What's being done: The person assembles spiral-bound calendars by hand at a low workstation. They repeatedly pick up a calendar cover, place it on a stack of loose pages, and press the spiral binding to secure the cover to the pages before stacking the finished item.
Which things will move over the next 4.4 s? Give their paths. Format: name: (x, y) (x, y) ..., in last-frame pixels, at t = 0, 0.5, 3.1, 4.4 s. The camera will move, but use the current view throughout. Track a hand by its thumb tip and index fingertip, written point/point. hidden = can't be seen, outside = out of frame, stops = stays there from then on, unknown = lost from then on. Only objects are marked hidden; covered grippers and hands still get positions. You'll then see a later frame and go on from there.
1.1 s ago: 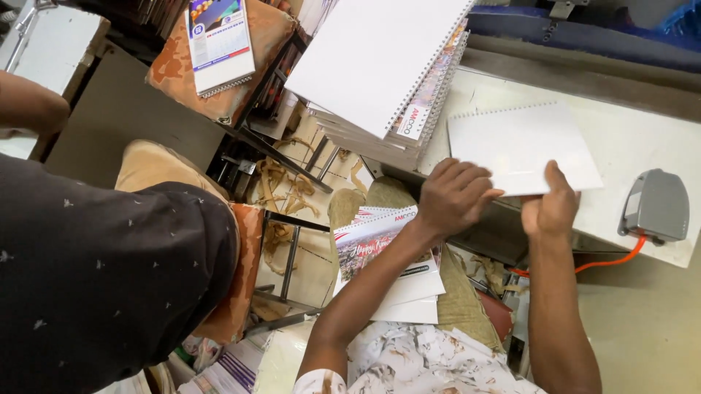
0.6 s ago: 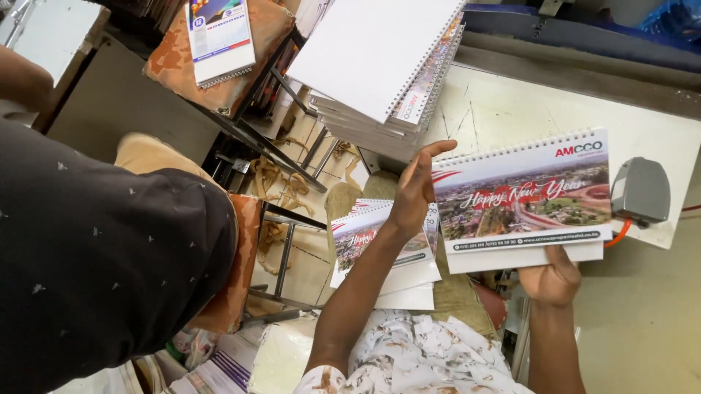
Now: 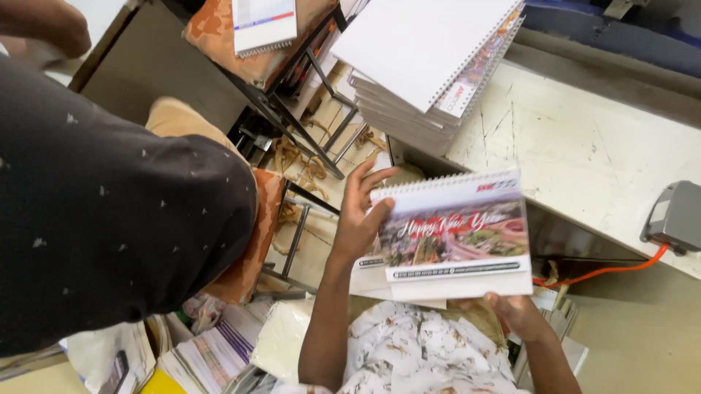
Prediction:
Happy New Year spiral desk calendar: (455, 235) (395, 236) hidden hidden
small stack of spiral desk calendars: (370, 274) (406, 248) hidden hidden
large white spiral-bound calendar: (424, 44) (424, 44) (424, 44) (597, 83)
left hand: (391, 201)/(373, 159) (386, 224)/(356, 210) (395, 212)/(397, 205) (400, 185)/(398, 171)
right hand: (486, 295)/(462, 287) (419, 253)/(450, 221) outside (653, 2)/outside

